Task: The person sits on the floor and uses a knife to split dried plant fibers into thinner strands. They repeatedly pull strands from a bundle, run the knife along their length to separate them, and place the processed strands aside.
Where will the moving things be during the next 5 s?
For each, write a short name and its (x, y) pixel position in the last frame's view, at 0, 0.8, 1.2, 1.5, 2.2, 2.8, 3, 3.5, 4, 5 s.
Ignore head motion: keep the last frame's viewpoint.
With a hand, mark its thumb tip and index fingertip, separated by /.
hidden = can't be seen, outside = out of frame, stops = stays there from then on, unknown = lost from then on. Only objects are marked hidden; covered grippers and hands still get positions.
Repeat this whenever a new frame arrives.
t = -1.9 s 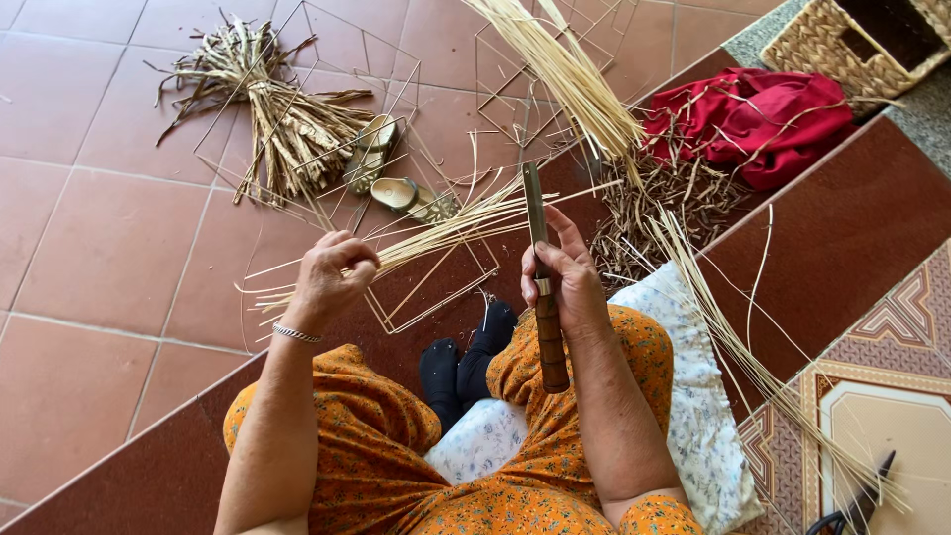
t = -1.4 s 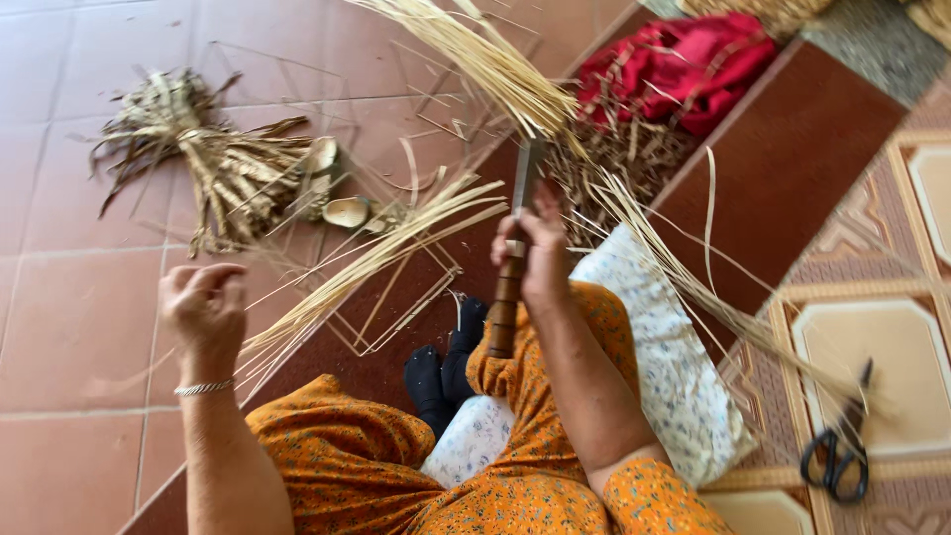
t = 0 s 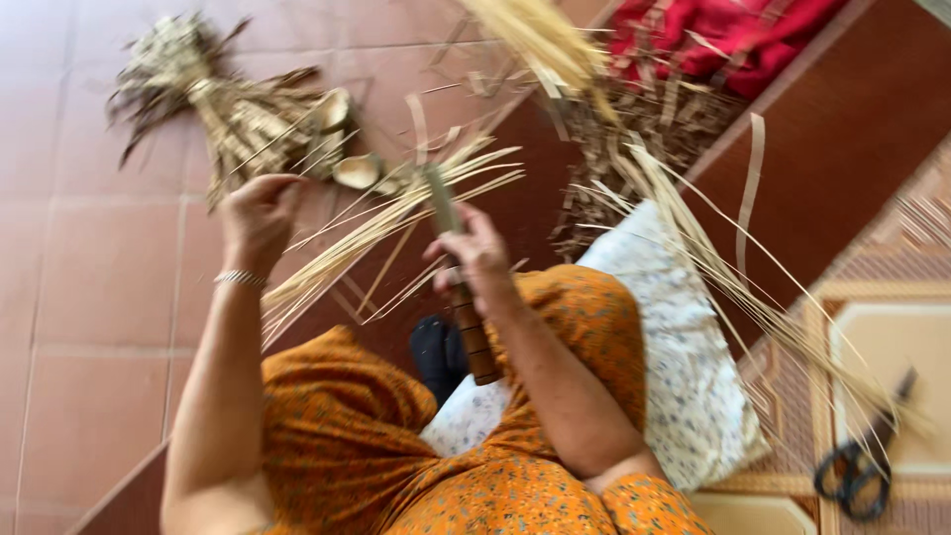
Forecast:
knife with wooden handle: (459, 279) (466, 269) (437, 281) (422, 289) (456, 273) (435, 284) (447, 271) (463, 262) (443, 274) (476, 255)
thin pale fiber strand: hidden (370, 236) (376, 225) (439, 207) (410, 231) (413, 236) (388, 248) (347, 264) (337, 279) (301, 293)
left hand: (297, 187)/(299, 179) (342, 232)/(346, 235) (360, 242)/(362, 238) (375, 253)/(378, 247) (354, 271)/(360, 266) (379, 266)/(383, 260) (365, 270)/(371, 265) (328, 280)/(335, 273) (369, 272)/(377, 266) (334, 281)/(344, 276)
right hand: (447, 235)/(448, 206) (451, 230)/(451, 204) (417, 255)/(405, 216) (398, 267)/(390, 237) (440, 244)/(438, 214) (415, 258)/(416, 234) (430, 245)/(431, 220) (448, 229)/(455, 206) (426, 248)/(431, 226) (461, 224)/(468, 203)

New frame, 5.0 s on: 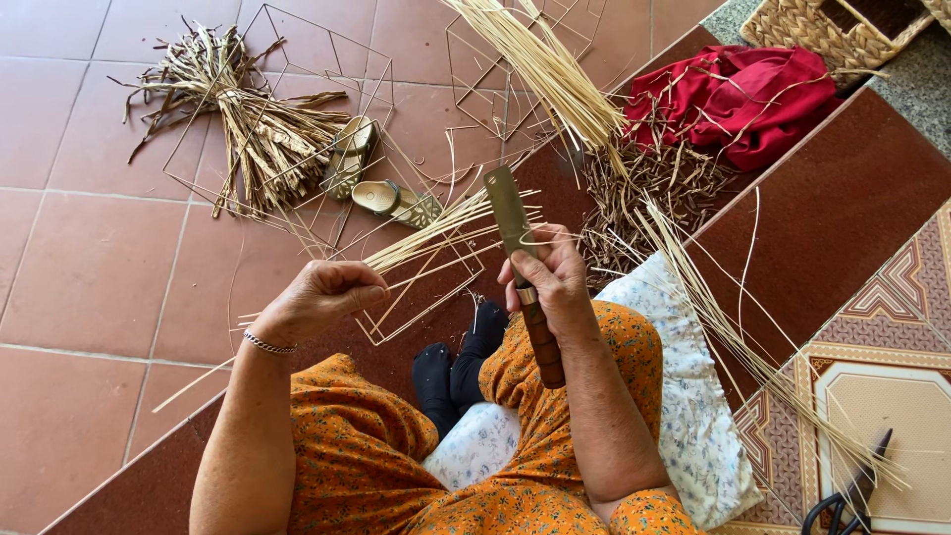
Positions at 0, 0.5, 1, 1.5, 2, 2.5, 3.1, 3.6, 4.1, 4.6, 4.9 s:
knife with wooden handle: (525, 281) (571, 262) (509, 287) (527, 279) (526, 276) (495, 296) (517, 282) (504, 290) (521, 279) (513, 284) (525, 279)
thin pale fiber strand: (349, 302) (218, 258) (397, 227) (549, 211) (580, 182) (578, 186) (535, 223) (506, 240) (481, 247) (439, 267) (410, 273)
left hand: (378, 295)/(386, 290) (227, 184)/(223, 188) (388, 228)/(389, 225) (406, 247)/(399, 231) (436, 274)/(438, 272) (448, 274)/(447, 269) (410, 278)/(412, 274) (427, 280)/(428, 277) (393, 278)/(400, 270) (420, 279)/(421, 275) (399, 280)/(402, 277)
right hand: (516, 251)/(520, 233) (583, 219)/(564, 206) (502, 262)/(484, 219) (517, 252)/(509, 220) (514, 249)/(510, 207) (481, 271)/(479, 251) (507, 254)/(508, 234) (491, 263)/(492, 246) (511, 252)/(514, 237) (502, 257)/(502, 239) (516, 252)/(518, 234)

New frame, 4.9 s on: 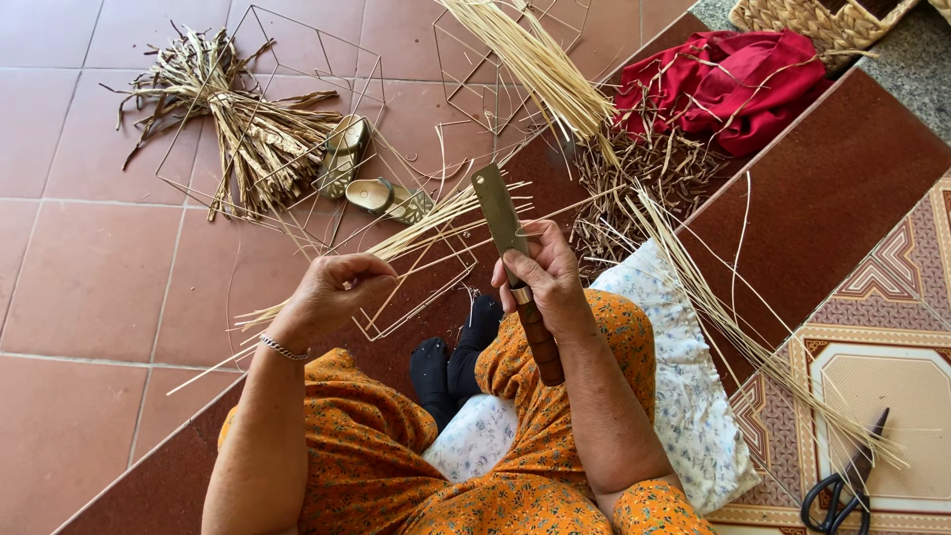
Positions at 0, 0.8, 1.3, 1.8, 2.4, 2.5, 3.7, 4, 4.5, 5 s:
knife with wooden handle: (519, 278) (552, 264) (557, 253) (544, 266) (464, 305) (466, 287) (549, 279) (559, 271) (552, 267) (564, 271)
thin pale fiber strand: (401, 276) (321, 291) (302, 227) (310, 246) (589, 200) (618, 207) (774, 288) hidden hidden hidden
left hand: (393, 284)/(396, 280) (322, 287)/(326, 280) (297, 228)/(299, 220) (358, 218)/(362, 214) (569, 199)/(599, 201) (618, 243)/(647, 242) (593, 257)/(599, 230) (608, 236)/(614, 216) (532, 154)/(519, 137) (485, 236)/(487, 231)
right hand: (508, 252)/(509, 233) (551, 227)/(552, 210) (571, 219)/(568, 205) (558, 224)/(550, 203) (477, 253)/(481, 230) (469, 251)/(475, 230) (556, 252)/(538, 210) (561, 242)/(547, 198) (554, 242)/(547, 199) (573, 235)/(571, 203)

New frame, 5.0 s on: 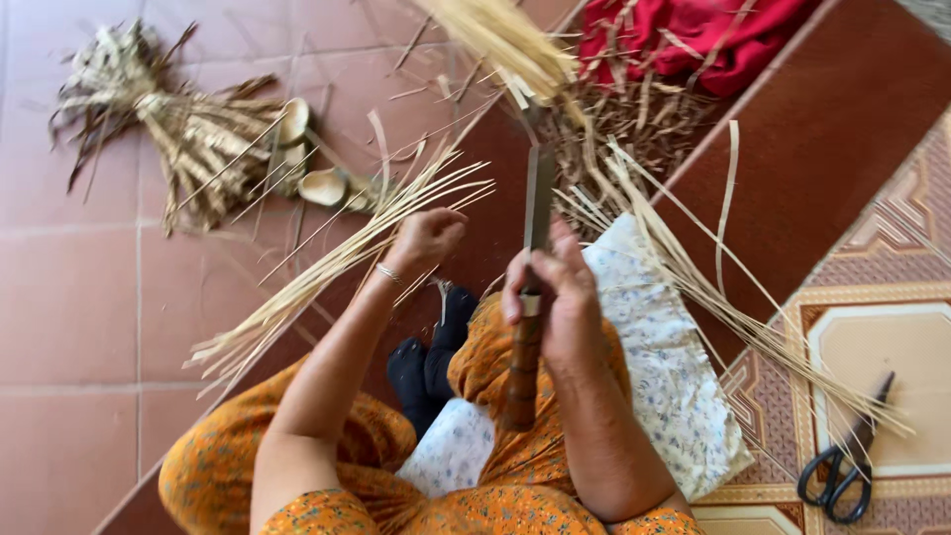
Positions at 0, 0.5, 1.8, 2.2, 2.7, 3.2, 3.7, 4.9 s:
knife with wooden handle: (530, 293) (511, 301) (496, 294) (484, 299) (390, 373) (370, 393) (379, 375) (463, 282)
thin tan fiber strand: hidden hidden (379, 309) (353, 331) (302, 366) (306, 378) (286, 390) (142, 389)
left hand: (459, 230)/(461, 223) (329, 300)/(328, 298) (370, 313)/(372, 313) (329, 352)/(331, 355) (236, 432)/(237, 421) (282, 415)/(278, 404) (257, 423)/(255, 416) (141, 404)/(139, 396)
right hand: (536, 253)/(534, 207) (509, 271)/(504, 226) (491, 265)/(484, 229) (470, 267)/(465, 232) (362, 344)/(337, 330) (343, 366)/(333, 359) (354, 347)/(345, 338) (458, 242)/(442, 218)

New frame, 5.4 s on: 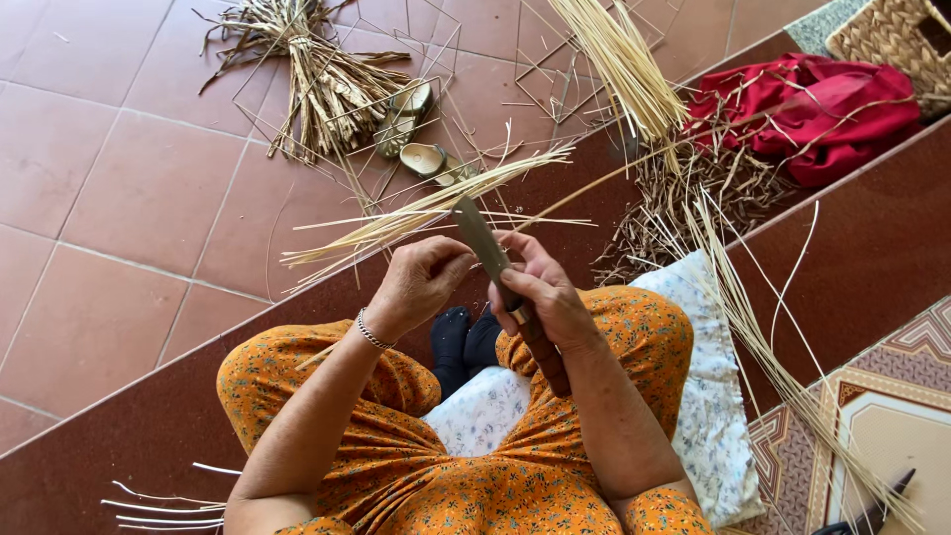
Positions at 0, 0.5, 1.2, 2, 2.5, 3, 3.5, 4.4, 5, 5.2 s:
knife with wooden handle: (514, 299) (527, 287) (537, 283) (555, 270) (562, 264) (536, 285) (551, 276) (514, 296) (538, 282) (535, 285)
thin tan fiber strand: (542, 214) (492, 256) (410, 293) (330, 320) (118, 248) (332, 230) (441, 216) (491, 246) (442, 269) (429, 276)
left hand: (470, 261)/(472, 254) (442, 285)/(444, 279) (348, 331)/(355, 325) (241, 365)/(251, 353) (125, 281)/(131, 283) (408, 212)/(408, 211) (459, 265)/(468, 258) (474, 259)/(478, 248) (420, 280)/(428, 271) (413, 289)/(417, 279)
right hand: (505, 269)/(495, 240) (522, 254)/(517, 239) (534, 248)/(529, 235) (554, 236)/(548, 221) (566, 228)/(558, 205) (532, 250)/(513, 214) (549, 238)/(539, 204) (506, 263)/(500, 244) (535, 251)/(527, 236) (529, 254)/(526, 243)

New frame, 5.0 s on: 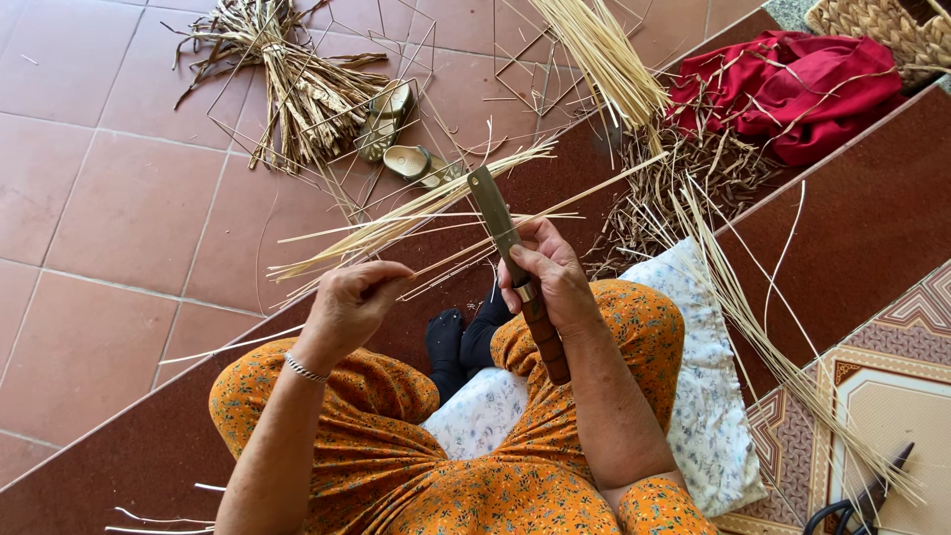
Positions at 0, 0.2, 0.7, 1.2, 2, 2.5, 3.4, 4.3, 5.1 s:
knife with wooden handle: (520, 278) (517, 280) (526, 276) (536, 270) (518, 281) (509, 283) (529, 275) (518, 283) (553, 269)
thin tan fiber strand: (423, 270) (410, 278) (378, 293) (319, 312) (349, 237) (477, 253) (462, 256) (466, 254) (417, 257)
left hand: (402, 283)/(410, 274) (395, 292)/(399, 282) (363, 303)/(368, 292) (307, 321)/(315, 309) (376, 246)/(376, 238) (454, 255)/(451, 251) (436, 268)/(430, 265) (455, 262)/(453, 256) (399, 269)/(399, 264)
right hand: (515, 247)/(506, 232) (509, 250)/(506, 239) (521, 243)/(514, 231) (533, 237)/(528, 224) (507, 252)/(491, 219) (500, 252)/(491, 237) (524, 243)/(518, 234) (514, 250)/(509, 240) (552, 233)/(547, 217)

